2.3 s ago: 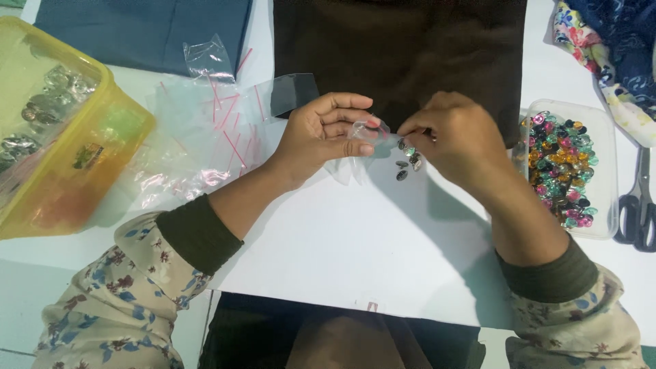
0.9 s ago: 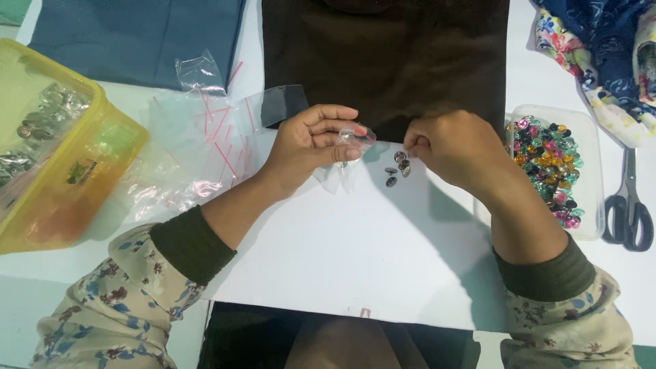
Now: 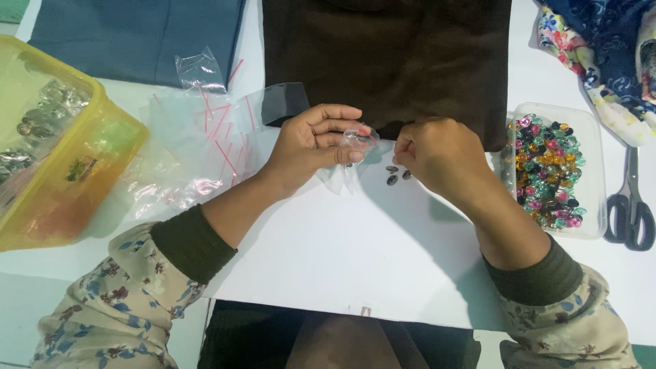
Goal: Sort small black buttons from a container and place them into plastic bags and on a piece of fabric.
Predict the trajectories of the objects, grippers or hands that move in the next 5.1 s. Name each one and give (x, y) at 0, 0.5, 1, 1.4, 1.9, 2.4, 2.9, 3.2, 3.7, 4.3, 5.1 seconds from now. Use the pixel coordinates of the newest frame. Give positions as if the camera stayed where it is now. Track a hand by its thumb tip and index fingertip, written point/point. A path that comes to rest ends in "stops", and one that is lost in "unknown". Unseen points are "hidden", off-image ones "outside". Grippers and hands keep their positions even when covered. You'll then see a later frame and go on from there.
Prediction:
small clear zip bag: (347, 161) (356, 160) (348, 161) (348, 162) (347, 162) (355, 158) (358, 163) (361, 169) (355, 166) stops
small dark button: (397, 160) (366, 139) hidden hidden hidden hidden hidden hidden hidden hidden hidden
small dark button: hidden hidden hidden (382, 201) (382, 201) (382, 201) (381, 159) hidden hidden hidden hidden
right hand: (403, 155)/(405, 152) (369, 138)/(372, 126) (402, 143)/(401, 140) (403, 159)/(402, 159) (505, 130)/(487, 125) (408, 208)/(390, 197) (383, 171)/(380, 159) (366, 163)/(358, 139) (390, 169)/(392, 162) (403, 137)/(403, 125) (400, 187)/(394, 185)

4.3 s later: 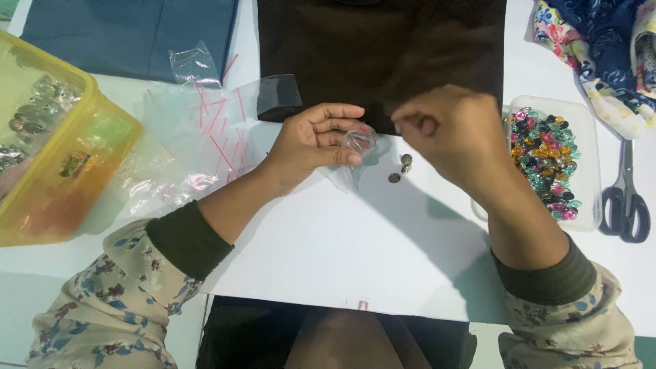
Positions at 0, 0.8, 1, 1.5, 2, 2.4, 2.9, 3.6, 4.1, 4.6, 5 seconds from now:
small clear zip bag: (352, 160) (352, 161) (353, 161) (357, 159) (350, 162) (349, 161) (354, 159) (350, 157) (352, 157) (367, 139) (366, 152)
small dark button: (406, 159) hidden hidden hidden (403, 161) (399, 135) hidden hidden hidden hidden hidden
small dark button: (406, 168) (406, 168) (406, 168) (406, 168) (406, 168) (406, 168) (406, 168) (401, 148) hidden hidden hidden
left hand: (361, 162)/(361, 112) (362, 162)/(361, 113) (362, 162)/(360, 113) (360, 162)/(361, 116) (363, 163)/(362, 114) (364, 162)/(362, 112) (363, 160)/(361, 113) (361, 146)/(361, 111) (358, 149)/(362, 114) (369, 172)/(368, 124) (369, 162)/(368, 137)
right hand: (400, 131)/(400, 120) (397, 181)/(391, 180) (395, 175)/(392, 174) (367, 137)/(369, 122) (408, 158)/(408, 157) (402, 138)/(403, 127) (390, 124)/(386, 112) (402, 150)/(403, 139) (391, 135)/(365, 127) (380, 142)/(381, 128) (376, 150)/(366, 137)

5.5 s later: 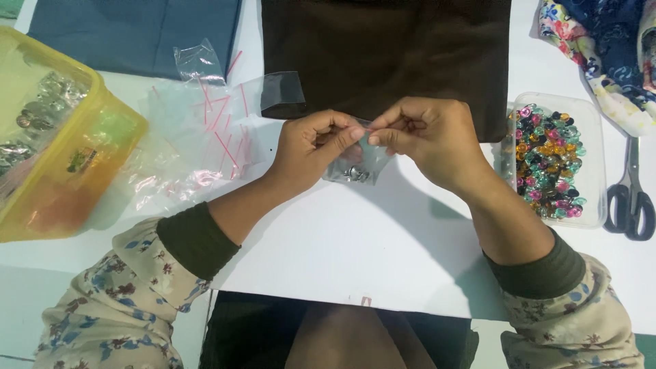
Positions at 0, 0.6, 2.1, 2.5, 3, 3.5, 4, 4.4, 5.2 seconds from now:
small clear zip bag: (359, 156) (340, 140) outside hidden hidden hidden hidden hidden hidden
left hand: (367, 131)/(367, 132) (361, 166)/(353, 140) outside outside (310, 135)/(311, 145) (537, 140)/(549, 148) (528, 150)/(549, 136) (532, 149)/(545, 149) (535, 169)/(539, 154)
right hand: (372, 138)/(374, 128) (363, 139)/(365, 129) (53, 156)/(15, 142) (53, 108)/(20, 127) (381, 159)/(361, 144) (602, 138)/(592, 123) (566, 166)/(556, 131) (565, 166)/(559, 152) (569, 184)/(564, 168)

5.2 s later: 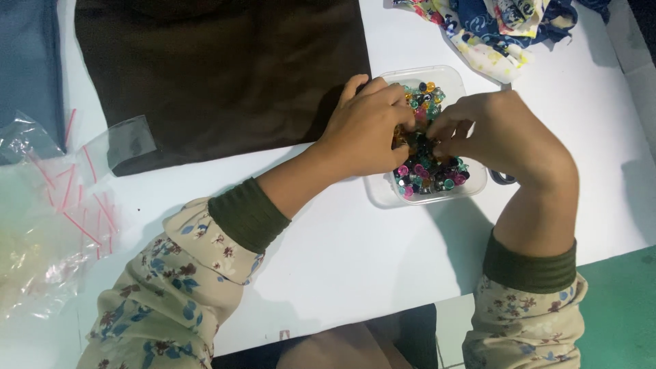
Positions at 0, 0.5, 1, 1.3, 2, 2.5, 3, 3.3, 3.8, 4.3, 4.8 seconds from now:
small black button: hidden hidden hidden (369, 133) (267, 163) stops
small black button: hidden hidden (424, 125) (379, 127) (277, 159) stops
left hand: (406, 148)/(407, 131) (399, 138)/(404, 134) (412, 129)/(413, 118) (358, 135)/(364, 125) (257, 174)/(258, 157) (245, 171)/(253, 150) (384, 144)/(390, 132) (401, 136)/(401, 133) (406, 121)/(407, 121) (407, 118)/(414, 108) (309, 153)/(313, 141)
right hand: (439, 154)/(430, 140) (434, 131)/(419, 121) (426, 123)/(417, 104) (380, 133)/(378, 113) (280, 162)/(270, 147) (285, 161)/(269, 145) (438, 119)/(422, 109) (410, 151)/(413, 125) (427, 134)/(422, 124) (428, 116)/(427, 107) (324, 159)/(317, 152)

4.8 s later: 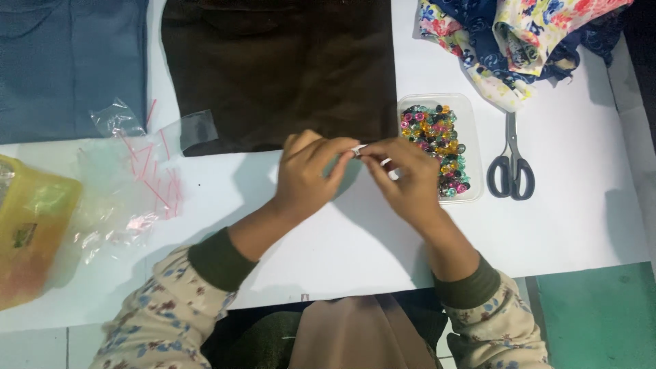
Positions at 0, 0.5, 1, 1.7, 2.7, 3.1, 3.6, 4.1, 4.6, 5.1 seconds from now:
small black button: (355, 151) (310, 163) (309, 165) hidden (314, 161) stops
small black button: (360, 153) (320, 164) (319, 167) hidden hidden (326, 164) stops
left hand: (350, 151)/(356, 143) (304, 163)/(303, 151) (303, 157)/(304, 147) (419, 109)/(423, 109) (421, 142)/(420, 139) (425, 156)/(425, 133) (416, 148)/(421, 131) (427, 121)/(425, 123) (425, 133)/(419, 133) (423, 132)/(418, 132)
right hand: (360, 157)/(357, 151) (328, 164)/(321, 158) (325, 167)/(323, 157) (459, 109)/(448, 104) (445, 140)/(436, 126) (463, 127)/(448, 108) (436, 140)/(433, 132) (435, 124)/(437, 116) (445, 132)/(445, 126) (446, 137)/(444, 132)

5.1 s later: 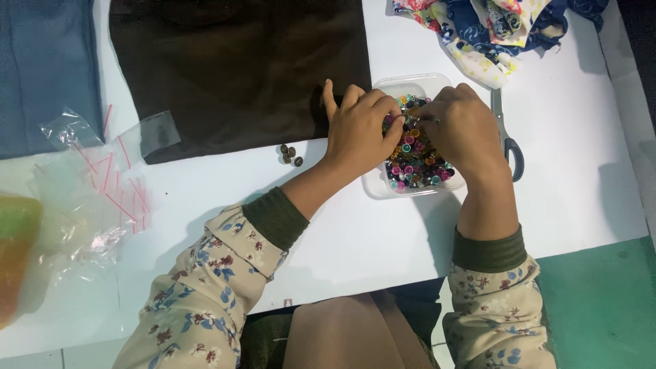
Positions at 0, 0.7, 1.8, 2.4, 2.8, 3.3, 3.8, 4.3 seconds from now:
small black button: hidden hidden (280, 151) (288, 164) (290, 169) (293, 176) stops
small black button: hidden (419, 113) (314, 156) (297, 171) stops
left hand: (399, 120)/(393, 121) (398, 119)/(392, 121) (279, 155)/(271, 159) (285, 167)/(278, 167) (360, 174)/(360, 173) (402, 147)/(402, 139) (407, 132)/(413, 129) (407, 150)/(404, 146)
right hand: (426, 123)/(422, 117) (417, 109)/(422, 106) (311, 154)/(309, 153) (308, 172)/(298, 167) (419, 130)/(418, 121) (429, 147)/(425, 135) (445, 135)/(427, 120) (438, 154)/(438, 146)

